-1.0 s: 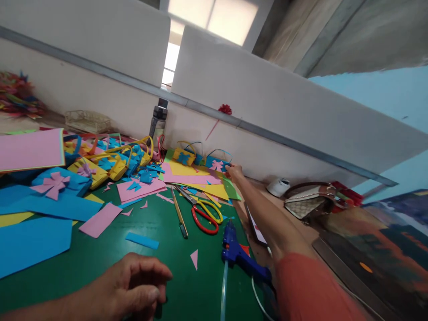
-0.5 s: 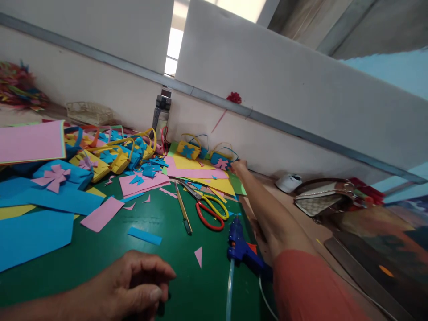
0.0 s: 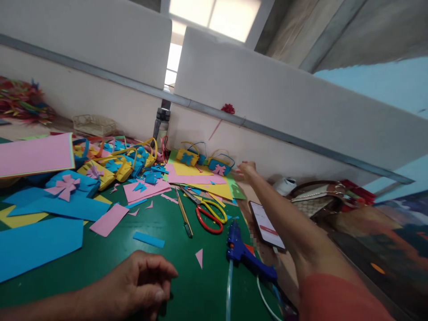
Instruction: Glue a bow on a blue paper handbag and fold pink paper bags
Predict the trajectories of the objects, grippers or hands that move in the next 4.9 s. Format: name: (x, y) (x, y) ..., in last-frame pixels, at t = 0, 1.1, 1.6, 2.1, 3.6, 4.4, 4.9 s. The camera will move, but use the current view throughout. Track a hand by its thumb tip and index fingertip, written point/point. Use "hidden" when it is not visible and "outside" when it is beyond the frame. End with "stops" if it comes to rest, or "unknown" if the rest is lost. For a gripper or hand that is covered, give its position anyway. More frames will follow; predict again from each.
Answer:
large pink paper sheet: (33, 154) (33, 154) (33, 154) (33, 154) outside outside outside
stack of colored paper sheets: (35, 157) (35, 157) (35, 157) (35, 157) (59, 183) stops
left hand: (171, 296)/(174, 279) (150, 305)/(152, 308) (163, 304)/(151, 318) (134, 251)/(144, 246) (75, 197)/(83, 198) (78, 202)/(89, 201) (83, 201)/(89, 199)
right hand: (236, 157)/(233, 159) outside/(174, 296) unknown

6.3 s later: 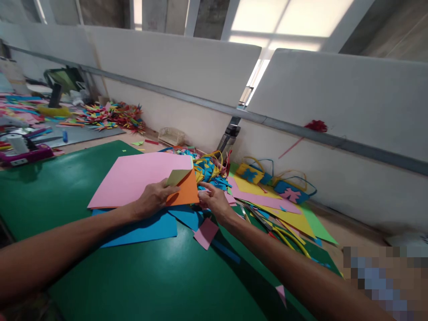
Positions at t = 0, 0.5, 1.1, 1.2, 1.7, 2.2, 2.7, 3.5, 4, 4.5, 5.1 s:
left hand: (168, 191)/(179, 188) (170, 191)/(179, 185) (179, 202)/(178, 193) (178, 197)/(177, 196) (177, 193)/(176, 200) (175, 196)/(185, 184) (177, 200)/(183, 197) (176, 203)/(185, 192) (178, 207)/(184, 194) stops
right hand: (197, 194)/(197, 183) (195, 204)/(195, 183) (191, 194)/(193, 179) (190, 192)/(191, 179) (193, 191)/(193, 179) (193, 191)/(194, 182) (194, 189)/(194, 181) (191, 181)/(190, 181) (192, 186)/(192, 180) (194, 194)/(193, 178) (191, 189)/(192, 178)

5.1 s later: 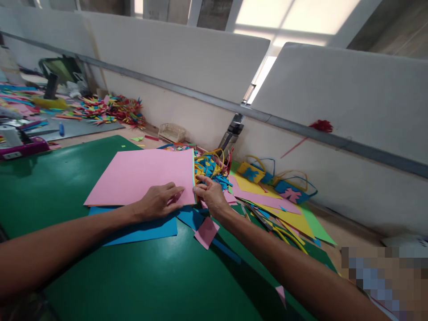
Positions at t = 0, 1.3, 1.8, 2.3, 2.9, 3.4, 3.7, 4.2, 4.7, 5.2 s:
large pink paper sheet: (142, 175) (133, 169) (179, 118) (277, 183) (323, 307) (256, 243) (327, 295) (235, 305) (230, 282) (219, 290)
stack of colored paper sheets: (144, 178) (148, 177) (163, 166) (159, 162) stops
small blue paper strip: (227, 251) (227, 251) (227, 251) (227, 251) (224, 262) hidden hidden hidden hidden (242, 222)
left hand: (180, 203)/(183, 193) (167, 171)/(168, 175) (171, 87)/(173, 97) (275, 188)/(274, 193) (326, 223)/(305, 218) (273, 165)/(259, 159) outside outside outside outside
right hand: (192, 188)/(194, 176) (192, 167)/(194, 165) (195, 160)/(198, 157) (248, 206)/(246, 202) outside/(212, 282) (211, 233)/(212, 220) outside/(257, 304) outside outside outside

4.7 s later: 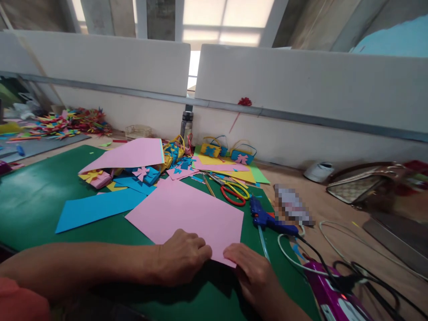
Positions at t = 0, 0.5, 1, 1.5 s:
large pink paper sheet: (187, 214) (180, 220) (190, 227) (195, 234)
left hand: (198, 257)/(202, 260) (190, 267)/(192, 273) (197, 282)/(190, 294) (198, 248)/(180, 260)
right hand: (231, 257)/(222, 262) (235, 265)/(225, 268) (235, 265)/(233, 257) (232, 260)/(232, 226)

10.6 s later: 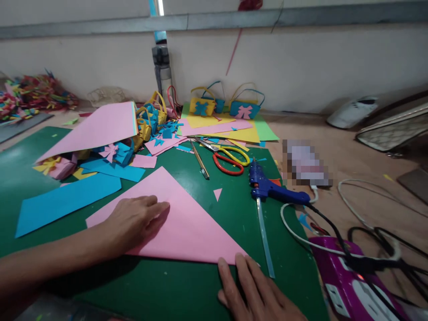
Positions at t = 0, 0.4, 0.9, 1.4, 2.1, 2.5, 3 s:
large pink paper sheet: (171, 225) (170, 225) (162, 220) (156, 219) (157, 220) (152, 219) (149, 218)
left hand: (162, 211)/(162, 213) (162, 213)/(166, 214) (169, 274)/(178, 227) (164, 250)/(176, 221) (171, 267)/(183, 231) unknown

